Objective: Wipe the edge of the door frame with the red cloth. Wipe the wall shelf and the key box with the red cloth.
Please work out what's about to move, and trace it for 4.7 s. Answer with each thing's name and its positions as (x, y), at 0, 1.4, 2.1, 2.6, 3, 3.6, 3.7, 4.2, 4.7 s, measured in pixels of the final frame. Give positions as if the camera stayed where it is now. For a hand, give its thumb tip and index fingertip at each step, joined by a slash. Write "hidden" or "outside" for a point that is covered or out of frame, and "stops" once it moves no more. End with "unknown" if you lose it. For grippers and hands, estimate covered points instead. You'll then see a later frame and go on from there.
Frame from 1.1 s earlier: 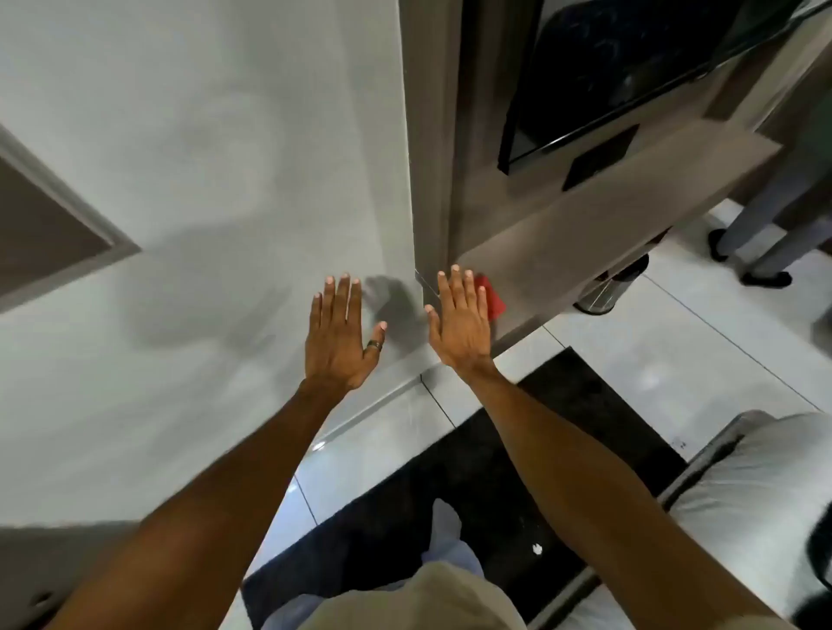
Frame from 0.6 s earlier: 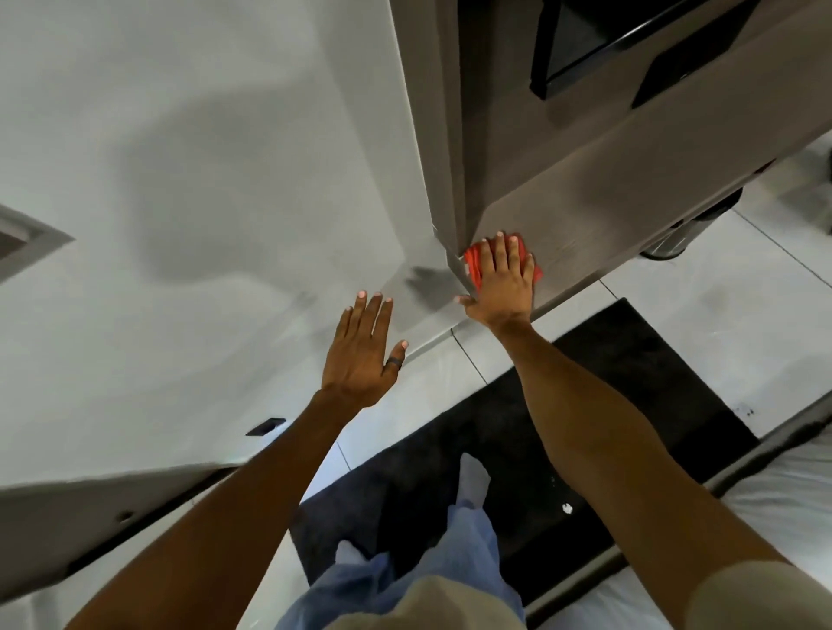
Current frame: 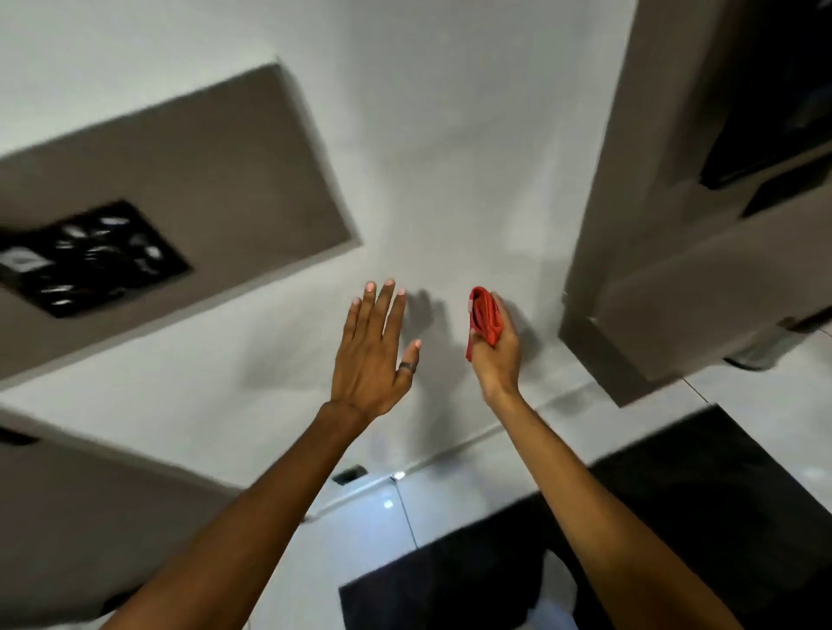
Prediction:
red cloth: (484, 320) (40, 246) (35, 238) (33, 230) (42, 256) (43, 232) (82, 264) (114, 280) outside
left hand: (416, 339)/(398, 291) outside outside outside outside outside outside outside outside
right hand: (476, 338)/(492, 298) (85, 260)/(77, 206) (86, 253)/(66, 205) (78, 250)/(67, 198) (71, 280)/(66, 228) (76, 256)/(66, 200) (110, 289)/(109, 249) (153, 288)/(142, 259) (16, 301)/(21, 259)

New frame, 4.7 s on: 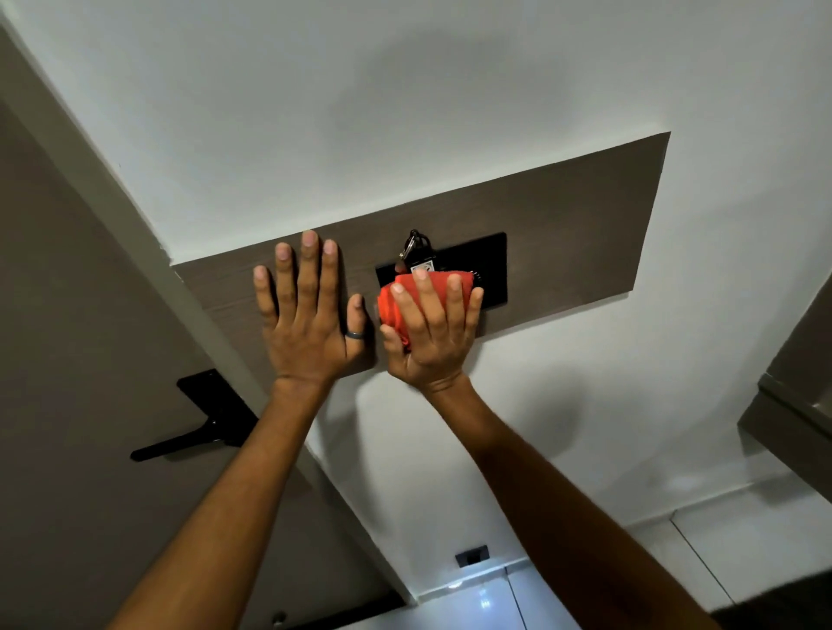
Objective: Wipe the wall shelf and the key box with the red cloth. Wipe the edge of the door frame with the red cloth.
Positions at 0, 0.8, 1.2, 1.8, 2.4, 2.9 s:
red cloth: (421, 300) (442, 298) (474, 275) (477, 272) (617, 345) outside
left hand: (348, 290)/(314, 241) (347, 290)/(314, 242) (347, 290)/(316, 242) (348, 291)/(317, 243) (509, 379)/(498, 330) (776, 431)/(733, 393)
right hand: (393, 310)/(409, 273) (413, 312)/(428, 273) (453, 283)/(461, 241) (446, 287)/(457, 244) (628, 345)/(637, 315) outside

